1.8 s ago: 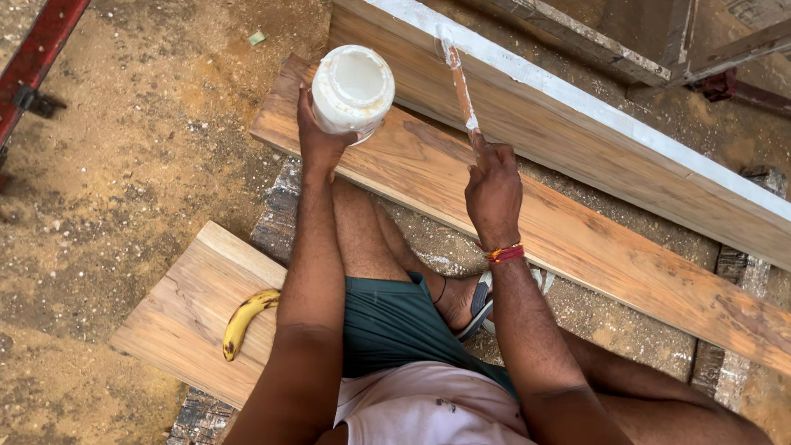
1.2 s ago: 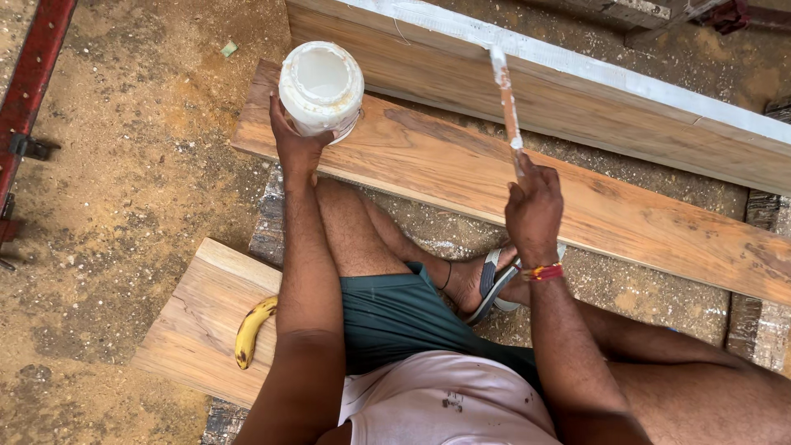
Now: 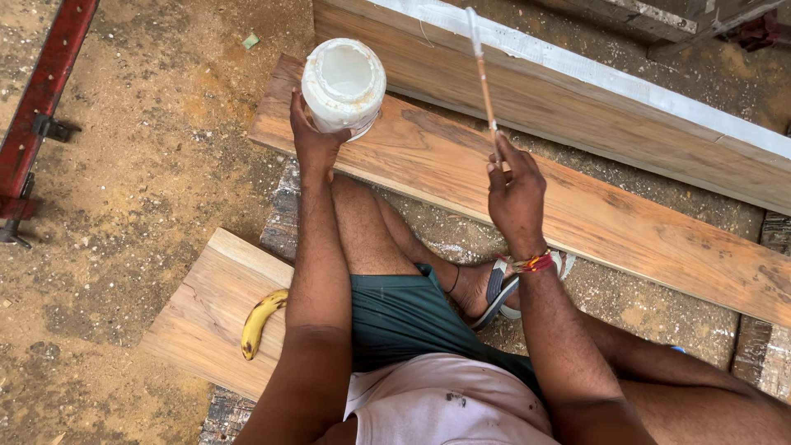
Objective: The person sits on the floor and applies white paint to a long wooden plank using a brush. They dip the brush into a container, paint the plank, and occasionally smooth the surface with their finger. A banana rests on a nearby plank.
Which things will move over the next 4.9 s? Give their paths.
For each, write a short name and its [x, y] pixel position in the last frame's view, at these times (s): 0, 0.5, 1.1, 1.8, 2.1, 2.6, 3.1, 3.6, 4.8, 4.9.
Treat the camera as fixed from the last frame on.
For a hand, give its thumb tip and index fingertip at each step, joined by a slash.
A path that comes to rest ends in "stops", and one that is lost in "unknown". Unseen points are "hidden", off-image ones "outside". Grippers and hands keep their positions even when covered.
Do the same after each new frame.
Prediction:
white plastic jar: [344, 87] [337, 87] [325, 88] [331, 80] [328, 87] stops
thin wooden applicator stick: [487, 99] [445, 114] [365, 89] [427, 94] stops
left hand: [354, 132]/[295, 87] [360, 129]/[286, 83] [353, 115]/[274, 86] [339, 127]/[292, 89] [328, 156]/[262, 107] [227, 238]/[216, 239] [225, 239]/[210, 245] stops
right hand: [488, 166]/[495, 133] [481, 165]/[482, 138] [365, 135]/[352, 96] [540, 91]/[573, 58] [512, 92]/[582, 45] [435, 71]/[485, 6] [406, 59]/outside [384, 60]/outside [332, 29]/outside [336, 35]/outside

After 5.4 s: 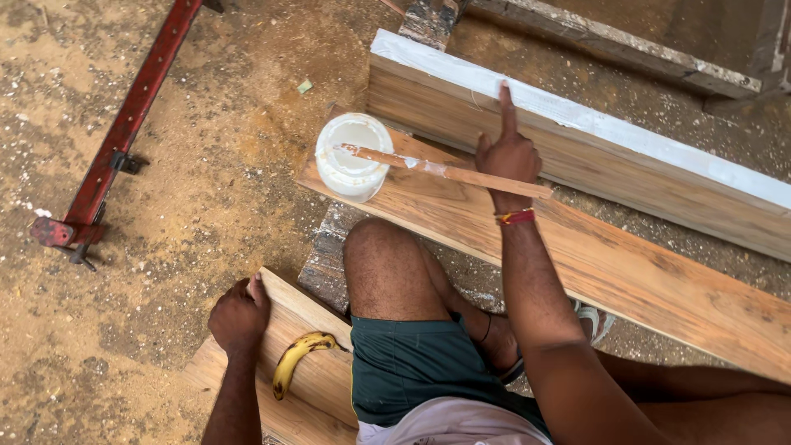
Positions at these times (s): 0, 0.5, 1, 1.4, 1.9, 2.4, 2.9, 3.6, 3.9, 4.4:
left hand: [256, 274]/[248, 294] [254, 270]/[247, 289] [252, 266]/[247, 285] [251, 268]/[244, 277] [255, 269]/[247, 278] [250, 263]/[244, 275] [254, 268]/[247, 286] [252, 269]/[246, 289] [255, 266]/[250, 280] [256, 269]/[249, 287]
right hand: [480, 137]/[510, 84] [543, 161]/[594, 117] [635, 192]/[700, 160] [589, 170]/[595, 123] [586, 163]/[624, 107] [493, 137]/[515, 78] [516, 152]/[530, 89] [643, 188]/[696, 141] [543, 151]/[605, 110] [550, 128]/[629, 50]

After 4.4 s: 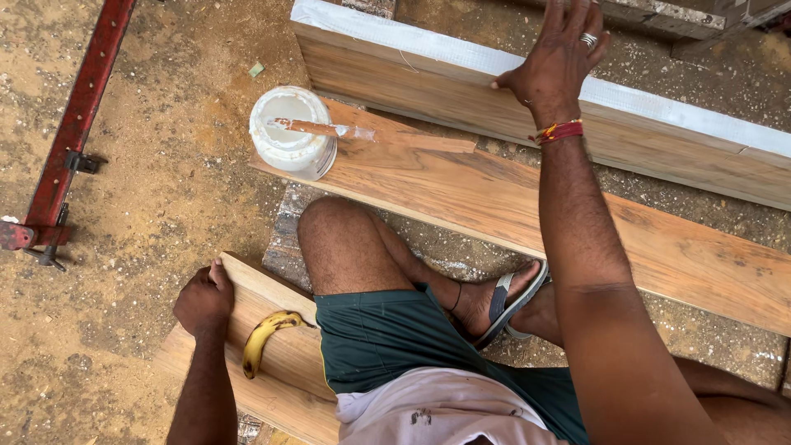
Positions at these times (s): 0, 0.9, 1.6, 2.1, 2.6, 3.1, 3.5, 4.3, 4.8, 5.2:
left hand: [217, 263]/[215, 282] [206, 265]/[204, 284] [203, 268]/[200, 286] [205, 268]/[201, 286] [204, 269]/[202, 288] [209, 266]/[205, 282] [211, 269]/[206, 285] [226, 277]/[224, 291] [219, 269]/[215, 290] [210, 270]/[208, 286]
right hand: [493, 82]/outside [654, 113]/[617, 139] [640, 115]/[671, 155] [615, 161]/[686, 119] [602, 169]/[660, 116] [617, 147]/[651, 92] [621, 151]/[625, 92] [651, 149]/[673, 87] [538, 141]/[570, 87] [635, 149]/[681, 116]

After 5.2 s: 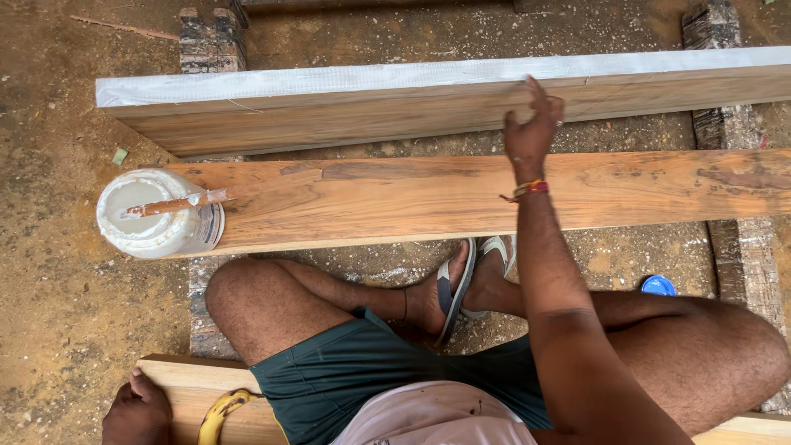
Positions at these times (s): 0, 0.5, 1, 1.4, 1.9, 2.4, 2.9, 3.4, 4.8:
left hand: [138, 372]/[145, 389] [139, 381]/[140, 387] [151, 375]/[154, 383] [169, 368]/[173, 382] [158, 361]/[166, 381] [157, 357]/[163, 377] [161, 362]/[168, 381] [160, 361]/[167, 381] [174, 389]/[180, 409]
right hand: [507, 114]/[530, 75] [588, 129]/[591, 133] [612, 82]/[611, 86] [645, 45]/[645, 15] [461, 112]/[483, 61] [464, 118]/[464, 76] [496, 89]/[472, 71] [492, 92]/[476, 78] [124, 88]/[124, 118]

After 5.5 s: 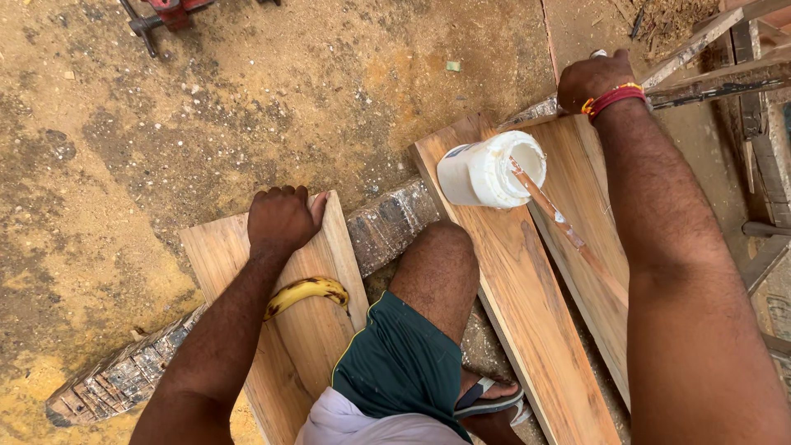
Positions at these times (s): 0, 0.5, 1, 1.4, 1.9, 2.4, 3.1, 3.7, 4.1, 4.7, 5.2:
white plastic jar: [492, 171] [492, 171] [482, 179] [506, 195] [568, 398] outside outside outside outside stops
left hand: [324, 197]/[297, 208] [330, 205]/[307, 212] [336, 196]/[318, 206] [344, 181]/[329, 191] [341, 197]/[322, 198] [407, 356]/[422, 336] [393, 361]/[409, 335] [367, 369]/[383, 340] [373, 367]/[384, 335] [490, 300]/[508, 292] [548, 380]/[548, 359]
right hand: [566, 98]/[573, 93] [547, 145]/[537, 131] [499, 194]/[494, 174] [504, 220]/[502, 195] [561, 354]/[573, 326] outside outside outside outside outside outside

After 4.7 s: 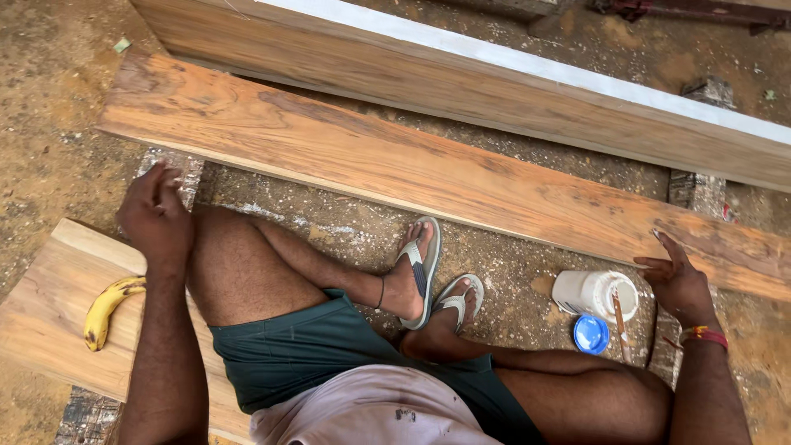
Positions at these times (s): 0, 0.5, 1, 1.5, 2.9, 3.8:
long bare wooden plank: [451, 180] [451, 180] [436, 151] [423, 152] [393, 185] [351, 185]
left hand: [171, 187]/[175, 168] [385, 195]/[379, 180] [382, 179]/[379, 135] [401, 174]/[392, 141] [125, 142]/[70, 88] [75, 145]/[75, 98]
right hand: [641, 274]/[656, 235] [533, 206]/[531, 175] [470, 114]/[471, 111] [459, 112]/[471, 113] [503, 242]/[518, 199] [428, 236]/[490, 205]

